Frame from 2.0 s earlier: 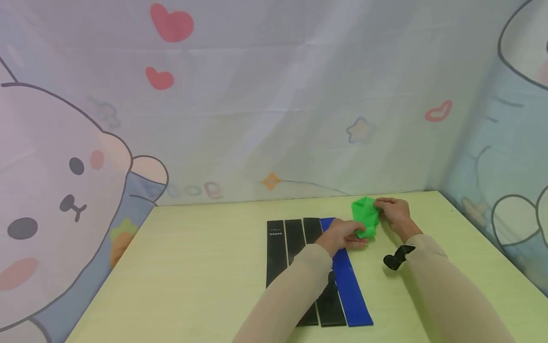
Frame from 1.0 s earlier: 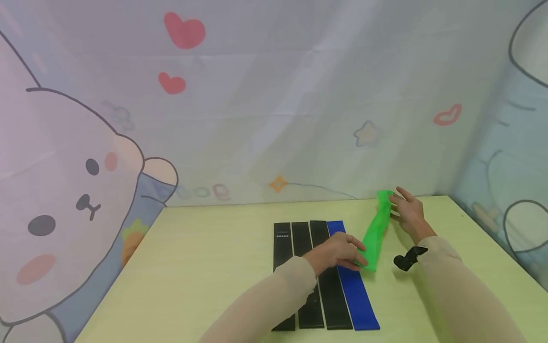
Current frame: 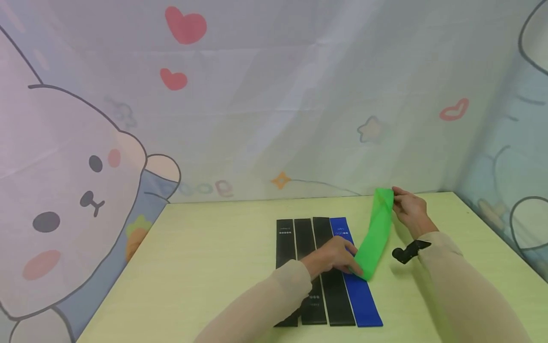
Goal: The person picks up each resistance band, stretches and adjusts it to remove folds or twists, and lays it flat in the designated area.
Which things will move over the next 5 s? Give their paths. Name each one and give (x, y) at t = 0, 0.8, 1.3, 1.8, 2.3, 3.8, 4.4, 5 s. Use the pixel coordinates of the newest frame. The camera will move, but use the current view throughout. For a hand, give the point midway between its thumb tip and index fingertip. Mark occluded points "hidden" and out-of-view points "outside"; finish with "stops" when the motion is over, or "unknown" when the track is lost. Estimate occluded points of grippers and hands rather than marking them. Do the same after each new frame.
green resistance band: (378, 234) (369, 220) (368, 218) (367, 218) (372, 217) (375, 233) (370, 238) (376, 246)
left hand: (353, 259) (350, 246) (344, 241) (344, 233) (344, 239) (343, 254) (348, 257) (348, 260)

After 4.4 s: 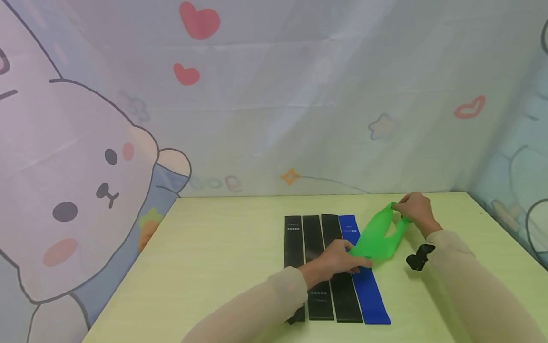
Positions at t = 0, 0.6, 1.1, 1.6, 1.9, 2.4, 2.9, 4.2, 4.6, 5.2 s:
green resistance band: (379, 236) (385, 244) (384, 239) (381, 239) (385, 240) (391, 242) (382, 240) (383, 230) (382, 234) (383, 239)
left hand: (356, 255) (356, 258) (357, 266) (359, 270) (358, 272) (356, 276) (354, 275) (361, 264) (357, 265) (364, 273)
right hand: (387, 203) (386, 206) (388, 192) (384, 192) (391, 193) (392, 191) (385, 192) (392, 186) (389, 189) (386, 189)

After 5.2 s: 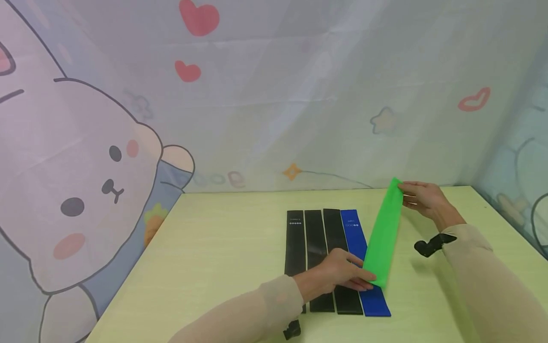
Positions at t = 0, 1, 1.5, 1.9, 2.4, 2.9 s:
green resistance band: (384, 233) (388, 250) (389, 259) (387, 263) (384, 262) (382, 261)
left hand: (364, 267) (380, 287) (395, 305) (398, 313) (393, 311) (390, 312)
right hand: (388, 184) (377, 189) (366, 199) (362, 202) (360, 204) (358, 205)

